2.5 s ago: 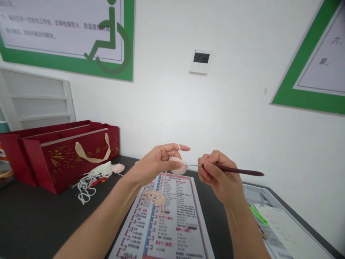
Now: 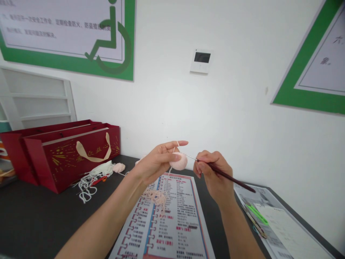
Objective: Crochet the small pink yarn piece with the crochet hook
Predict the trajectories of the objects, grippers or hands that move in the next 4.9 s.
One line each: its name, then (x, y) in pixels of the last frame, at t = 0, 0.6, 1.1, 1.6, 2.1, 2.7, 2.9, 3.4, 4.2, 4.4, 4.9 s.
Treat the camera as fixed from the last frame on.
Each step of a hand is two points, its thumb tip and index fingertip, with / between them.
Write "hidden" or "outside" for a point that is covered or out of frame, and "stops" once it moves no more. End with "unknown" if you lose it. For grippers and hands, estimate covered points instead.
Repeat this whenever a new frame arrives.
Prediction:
crochet hook with dark red handle: (220, 172) (223, 166) (227, 177) (203, 187) (228, 187) (200, 188) (218, 177) (227, 173) (226, 178) (209, 186) (197, 189)
left hand: (184, 157)/(188, 143) (186, 164)/(191, 151) (187, 160)/(190, 148) (191, 160)/(192, 146) (185, 157)/(188, 144) (190, 158)/(191, 144) (185, 157)/(189, 143) (180, 161)/(189, 152) (187, 160)/(191, 149) (189, 161)/(195, 151) (187, 156)/(188, 142)
right hand: (199, 163)/(200, 164) (209, 162)/(213, 166) (201, 164)/(204, 170) (189, 169)/(185, 169) (199, 167)/(201, 172) (189, 169)/(187, 167) (197, 165)/(197, 165) (206, 168)/(209, 168) (200, 165)/(202, 171) (191, 166)/(191, 170) (186, 168)/(183, 170)

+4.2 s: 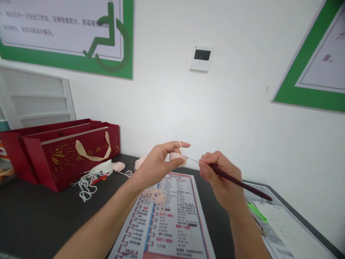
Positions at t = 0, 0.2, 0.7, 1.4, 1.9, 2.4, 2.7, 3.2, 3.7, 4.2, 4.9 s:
small pink crocheted piece: (177, 159) (181, 161) (179, 158) (183, 162) (180, 159) (175, 163) (175, 166) (178, 161) (180, 161) (180, 160) (176, 156)
crochet hook with dark red handle: (227, 176) (209, 185) (197, 188) (216, 171) (216, 178) (225, 169) (225, 168) (226, 172) (208, 185) (195, 187) (226, 190)
left hand: (187, 159)/(191, 147) (190, 160)/(195, 149) (187, 154)/(188, 141) (190, 158)/(191, 141) (184, 154)/(188, 141) (178, 158)/(188, 147) (179, 160)/(188, 151) (187, 159)/(190, 145) (190, 160)/(195, 148) (189, 156)/(189, 144) (186, 156)/(189, 144)
right hand: (200, 164)/(202, 169) (191, 165)/(191, 168) (187, 166)/(183, 169) (195, 159)/(196, 165) (196, 163)/(197, 163) (204, 163)/(206, 163) (206, 164)/(209, 165) (203, 161)/(205, 166) (191, 163)/(189, 166) (186, 166)/(182, 165) (198, 170)/(200, 175)

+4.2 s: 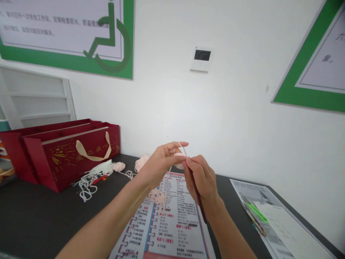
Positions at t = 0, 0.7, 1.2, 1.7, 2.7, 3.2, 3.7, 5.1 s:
crochet hook with dark red handle: (195, 187) (227, 190) (214, 172) (220, 173) (227, 170) (222, 185) (207, 186) (197, 189)
right hand: (187, 166)/(182, 165) (198, 170)/(201, 175) (193, 159)/(194, 163) (199, 163)/(200, 163) (204, 160)/(207, 167) (197, 165)/(198, 172) (190, 169)/(187, 168) (188, 168)/(186, 166)

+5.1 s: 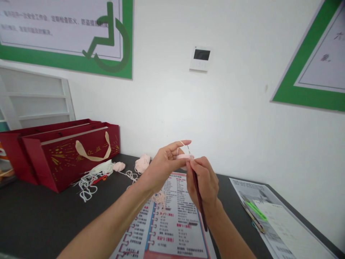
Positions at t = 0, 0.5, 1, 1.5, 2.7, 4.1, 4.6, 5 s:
small pink crocheted piece: (184, 160) (179, 161) (176, 166) (181, 162) (184, 162) (182, 157) (185, 157) (186, 159)
crochet hook with dark red handle: (197, 189) (224, 173) (227, 173) (216, 162) (222, 167) (208, 203) (199, 193) (207, 186)
left hand: (193, 158)/(192, 142) (185, 157)/(189, 142) (180, 164)/(189, 151) (189, 162)/(192, 147) (191, 159)/(192, 147) (182, 156)/(186, 159) (186, 156)/(188, 156) (191, 157)/(190, 141)
right hand: (188, 168)/(186, 165) (201, 163)/(203, 164) (204, 169)/(207, 168) (201, 155)/(204, 163) (204, 156)/(206, 165) (192, 170)/(190, 175) (188, 167)/(185, 169) (189, 169)/(187, 169)

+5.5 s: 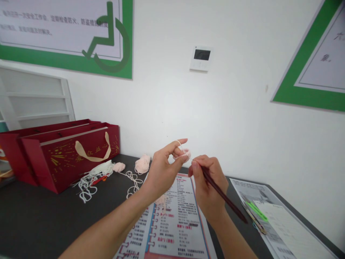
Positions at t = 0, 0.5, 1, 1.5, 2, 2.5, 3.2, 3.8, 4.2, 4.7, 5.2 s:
small pink crocheted piece: (182, 155) (179, 151) (176, 152) (182, 164) (180, 157) (181, 163) (173, 175) (175, 177) (183, 163) (186, 164) (178, 166)
crochet hook with dark red handle: (217, 189) (210, 192) (213, 192) (213, 163) (212, 164) (211, 161) (224, 175) (213, 168) (218, 168) (214, 189) (225, 172)
left hand: (188, 154)/(189, 157) (183, 151)/(189, 141) (182, 153)/(187, 149) (188, 162)/(192, 160) (189, 159)/(193, 153) (185, 161)/(191, 144) (172, 168)/(191, 156) (176, 173)/(193, 161) (191, 161)/(193, 140) (190, 162)/(194, 144) (180, 160)/(192, 147)
right hand: (195, 164)/(196, 170) (192, 174)/(190, 179) (193, 174)/(190, 177) (198, 155)/(203, 167) (198, 154)/(202, 164) (200, 154)/(204, 162) (203, 171)/(207, 170) (204, 163)/(209, 169) (200, 157)/(203, 165) (194, 170)/(195, 169) (204, 163)/(205, 165)

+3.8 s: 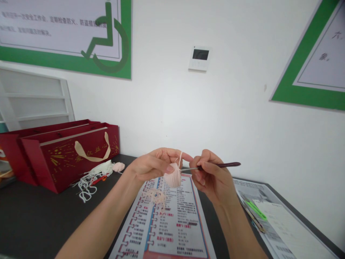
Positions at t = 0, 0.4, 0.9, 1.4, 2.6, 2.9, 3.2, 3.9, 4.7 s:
small pink crocheted piece: (172, 176) (181, 162) (184, 163) (176, 165) (188, 168) (187, 164) (188, 170) (180, 180) (178, 181)
crochet hook with dark red handle: (210, 167) (215, 167) (211, 187) (221, 170) (210, 162) (207, 160) (209, 170) (199, 183) (196, 185)
left hand: (173, 171)/(190, 160) (189, 160)/(190, 140) (188, 160)/(192, 143) (177, 159)/(190, 146) (193, 163)/(195, 147) (193, 156)/(195, 145) (188, 167)/(193, 154) (178, 174)/(181, 168) (177, 175)/(179, 171)
right hand: (201, 161)/(206, 167) (197, 156)/(200, 164) (191, 168)/(192, 167) (201, 162)/(202, 163) (197, 156)/(195, 159) (194, 158)/(196, 155) (197, 163)/(199, 162) (183, 181)/(186, 174) (181, 183)/(184, 176)

